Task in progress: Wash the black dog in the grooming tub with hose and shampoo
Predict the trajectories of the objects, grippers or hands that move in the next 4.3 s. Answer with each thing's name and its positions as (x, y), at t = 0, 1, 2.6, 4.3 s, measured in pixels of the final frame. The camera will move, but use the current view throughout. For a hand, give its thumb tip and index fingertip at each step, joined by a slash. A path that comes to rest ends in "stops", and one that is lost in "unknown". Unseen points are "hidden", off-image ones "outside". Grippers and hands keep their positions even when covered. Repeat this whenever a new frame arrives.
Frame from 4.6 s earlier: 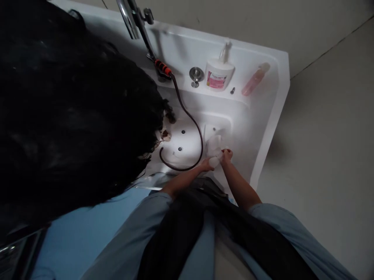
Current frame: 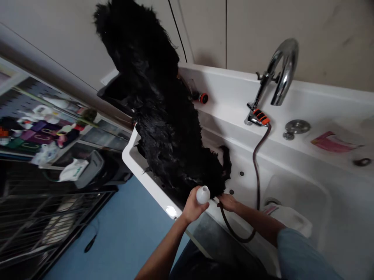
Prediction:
translucent white squeeze bottle: (203, 195) (205, 174) (174, 154) (179, 154)
dark hose with orange connector: (257, 214) outside (196, 221) (194, 214)
left hand: (206, 204)/(202, 188) (206, 186)/(208, 166) (176, 153)/(179, 147) (176, 151)/(187, 143)
right hand: (220, 202)/(218, 195) (191, 172)/(196, 170) (161, 130)/(161, 134) (160, 129)/(166, 132)

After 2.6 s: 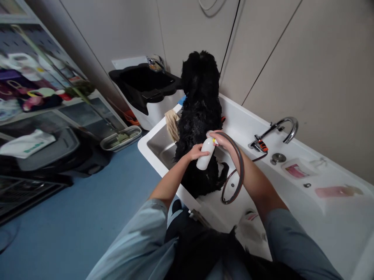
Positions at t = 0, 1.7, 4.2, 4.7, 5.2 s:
translucent white squeeze bottle: (205, 154) (208, 155) (212, 171) (211, 170) (227, 179)
dark hose with orange connector: (229, 201) (227, 198) hidden (239, 191) (250, 192)
left hand: (210, 153)/(207, 150) (212, 152)/(211, 148) (217, 168)/(211, 164) (217, 170)/(212, 164) unknown

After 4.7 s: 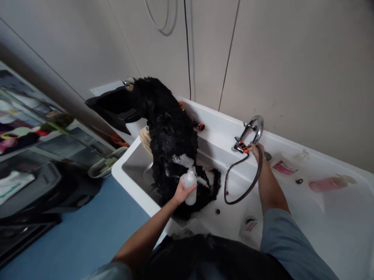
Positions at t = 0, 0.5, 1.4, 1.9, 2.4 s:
translucent white squeeze bottle: (190, 187) (205, 196) (206, 188) (226, 140) (228, 150)
dark hose with orange connector: (229, 203) (240, 203) stops
right hand: (249, 146)/(248, 148) (213, 170)/(213, 168) unknown

